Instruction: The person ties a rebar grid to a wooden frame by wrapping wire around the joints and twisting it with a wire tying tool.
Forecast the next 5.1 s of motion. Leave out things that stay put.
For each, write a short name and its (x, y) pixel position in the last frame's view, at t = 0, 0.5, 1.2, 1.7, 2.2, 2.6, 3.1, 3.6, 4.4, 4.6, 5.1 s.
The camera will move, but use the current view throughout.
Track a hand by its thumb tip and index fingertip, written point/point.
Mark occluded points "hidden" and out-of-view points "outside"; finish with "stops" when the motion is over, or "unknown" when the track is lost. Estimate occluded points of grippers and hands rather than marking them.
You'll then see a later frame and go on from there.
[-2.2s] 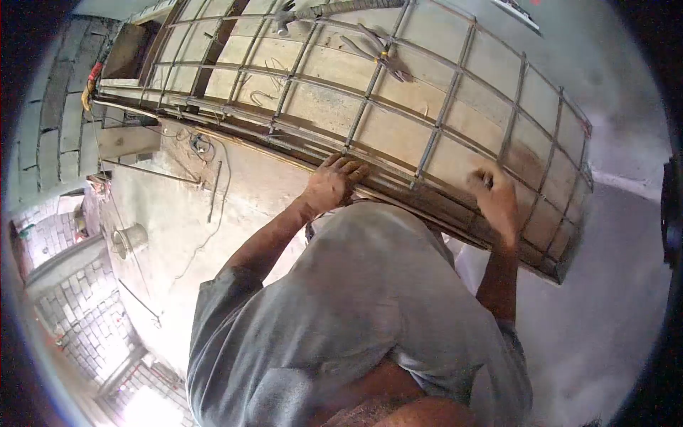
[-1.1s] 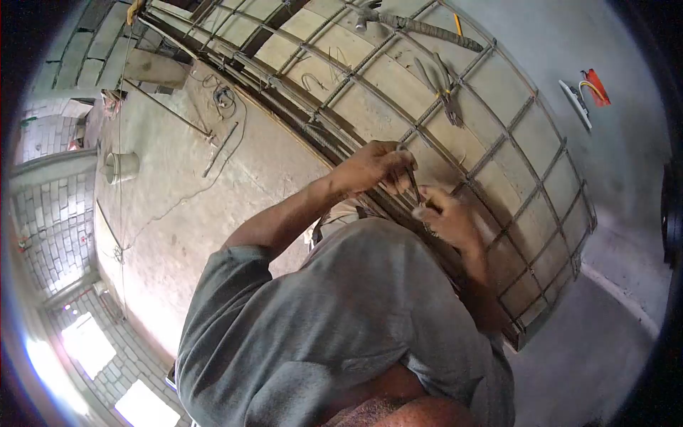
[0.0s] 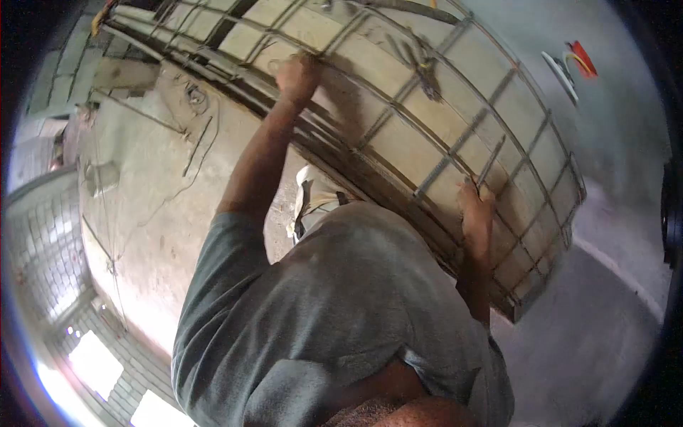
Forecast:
hooked steel wire tying tool: (487, 171) (488, 177) (400, 144) (399, 147) (398, 151) (409, 120) (337, 152) (324, 139) (326, 136) (328, 133) (342, 148)
bent piece of tie wire: (307, 61) (291, 107) (372, 152) (361, 154) (364, 154) (385, 138) (340, 160) (337, 157) (338, 147) (335, 149) (337, 154)
left hand: (316, 66)/(300, 61) (284, 108)/(279, 103) (359, 123)/(373, 113) (345, 132)/(350, 133) (352, 134)/(353, 141) (348, 149)/(355, 128) (246, 140)/(243, 132) (304, 168)/(300, 161) (346, 173)/(340, 162) (343, 179)/(338, 170) (333, 168)/(328, 155)
right hand: (467, 175)/(462, 174) (471, 188)/(468, 185) (385, 156)/(378, 169) (371, 159)/(375, 168) (374, 157)/(377, 168) (384, 137)/(396, 144) (349, 150)/(351, 146) (344, 140)/(348, 135) (344, 130)/(347, 129) (337, 134)/(341, 129) (338, 154)/(347, 145)

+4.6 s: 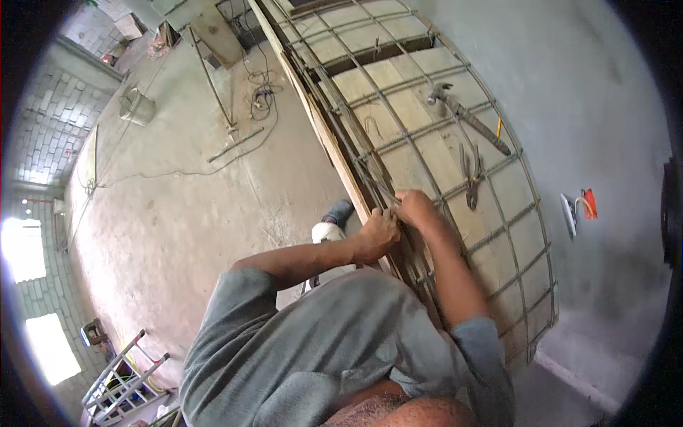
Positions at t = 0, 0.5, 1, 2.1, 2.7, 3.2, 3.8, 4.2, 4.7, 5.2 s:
hooked steel wire tying tool: (390, 196) (398, 212) (403, 203) (427, 246) (414, 239) (408, 249) (385, 256) (367, 245) (377, 214) (425, 232)
bent piece of tie wire: (391, 211) (393, 215) (394, 211) (396, 221) (395, 221) (399, 224) (397, 230) (391, 231) (394, 223) (397, 215)
left hand: (386, 236)/(385, 229) (386, 224)/(386, 212) (389, 229)/(393, 209) (388, 223)/(394, 217) (392, 219)/(392, 212) (390, 231)/(398, 227) (392, 235)/(394, 233) (386, 238)/(398, 236) (380, 221)/(389, 221) (383, 211)/(400, 206)
right hand: (396, 200)/(400, 198) (393, 215)/(401, 212) (399, 207)/(408, 204) (440, 263)/(436, 246) (437, 243)/(432, 240) (420, 267)/(415, 260) (378, 276)/(385, 272) (377, 236)/(369, 243) (369, 211)/(379, 210) (433, 216)/(434, 216)

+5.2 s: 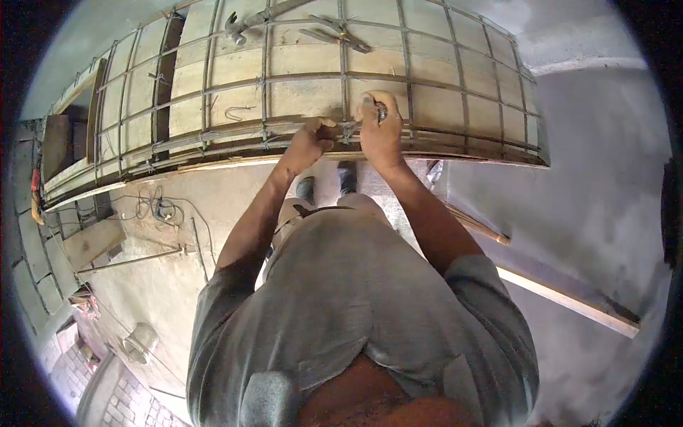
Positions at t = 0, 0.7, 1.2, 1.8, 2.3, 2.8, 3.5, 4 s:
hooked steel wire tying tool: (378, 113) (334, 102) (374, 109) (370, 119) (370, 155) (322, 183) (409, 139) (390, 143)
left hand: (331, 141)/(334, 122) (337, 145)/(331, 127) (353, 141)/(340, 131) (349, 139)/(347, 127) (323, 121)/(324, 113) (319, 119)/(322, 112) (342, 140)/(343, 128) (353, 146)/(351, 131)
right hand: (365, 97)/(365, 96) (316, 105)/(326, 89) (371, 72)/(379, 86) (384, 114)/(384, 110) (378, 171)/(392, 169) (313, 163)/(316, 170) (406, 160)/(413, 157) (396, 161)/(400, 156)

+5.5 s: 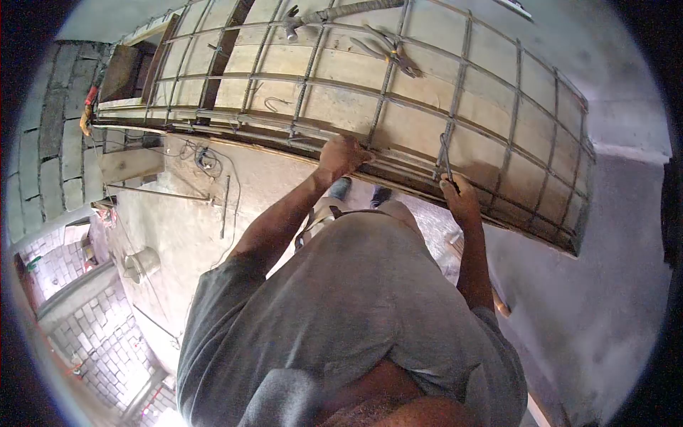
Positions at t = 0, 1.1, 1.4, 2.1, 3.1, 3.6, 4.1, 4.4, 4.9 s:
hooked steel wire tying tool: (447, 167) (445, 164) (349, 111) (419, 184) (510, 208) (480, 177) (491, 175) (481, 162) (465, 182)
bent piece of tie wire: (276, 104) (269, 97) (332, 135) (398, 190) (489, 203) (454, 174) (464, 172) (465, 173) (455, 185)
left hand: (375, 154)/(358, 154) (275, 93)/(277, 93) (328, 138)/(329, 137) (364, 177)/(375, 165) (274, 67)/(273, 68) (249, 66)/(248, 67) (250, 45)/(249, 37) (380, 86)/(377, 75) (398, 165)/(391, 155)
right hand: (446, 178)/(446, 173) (424, 176)/(429, 177) (344, 136)/(354, 127) (409, 200)/(421, 202) (500, 208)/(502, 210) (464, 185)/(475, 189) (480, 183)/(485, 190) (479, 172)/(486, 176) (478, 193)/(478, 191)

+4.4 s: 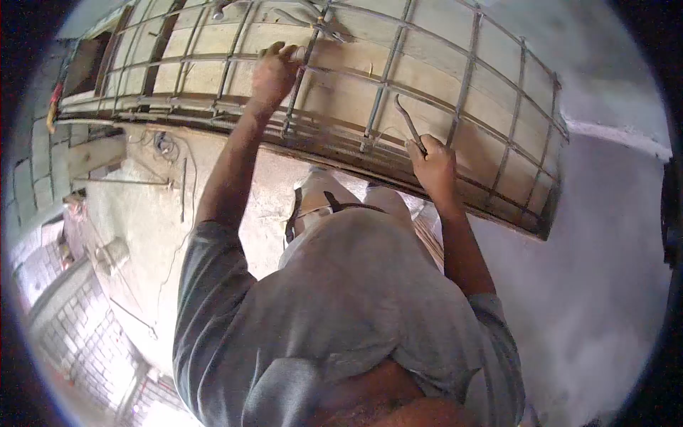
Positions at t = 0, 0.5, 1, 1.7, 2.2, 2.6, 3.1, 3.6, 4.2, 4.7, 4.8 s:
hooked steel wire tying tool: (412, 129) (394, 153) (371, 142) (373, 131) (373, 127) (352, 146) (408, 151) (374, 193) (370, 172) (371, 152) (355, 165)
bent piece of tie wire: (395, 143) (386, 159) (367, 152) (370, 145) (367, 148) (356, 157) (364, 155) (361, 151) (361, 151) (369, 147) (362, 154)
left hand: (295, 54)/(293, 43) (308, 137)/(303, 126) (278, 161)/(274, 148) (315, 145)/(316, 131) (348, 158)/(358, 145) (349, 156)/(353, 144) (360, 158)/(373, 152) (357, 169)/(366, 148) (356, 161)/(368, 152) (369, 160)/(368, 145) (364, 164)/(367, 151)
right hand: (410, 140)/(420, 146) (410, 165)/(412, 164) (387, 152)/(391, 146) (376, 150)/(387, 142) (379, 148)/(389, 144) (363, 160)/(369, 161) (409, 178)/(409, 165) (405, 218)/(404, 201) (394, 173)/(397, 169) (393, 150)/(402, 144) (371, 161)/(378, 155)

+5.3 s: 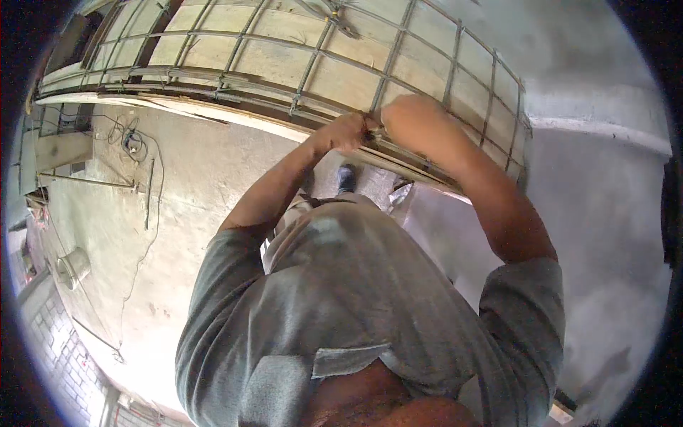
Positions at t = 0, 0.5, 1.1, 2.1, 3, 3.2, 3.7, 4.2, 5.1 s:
hooked steel wire tying tool: (379, 126) (408, 124) (361, 111) (351, 116) (379, 103) (404, 136) (393, 155) (380, 166) (330, 148)
left hand: (368, 138)/(376, 127) (375, 137)/(383, 122) (372, 137)/(379, 128) (376, 140)/(376, 133) (362, 128)/(361, 125) (372, 127)/(368, 124) (367, 134)/(369, 128) (350, 131)/(356, 120) (315, 152)/(314, 151)
right hand: (394, 124)/(398, 122) (422, 114)/(418, 118) (358, 115)/(349, 102) (350, 124)/(332, 109) (381, 69)/(385, 73) (439, 121)/(434, 124) (403, 166)/(414, 165) (382, 177)/(385, 195) (320, 134)/(308, 158)

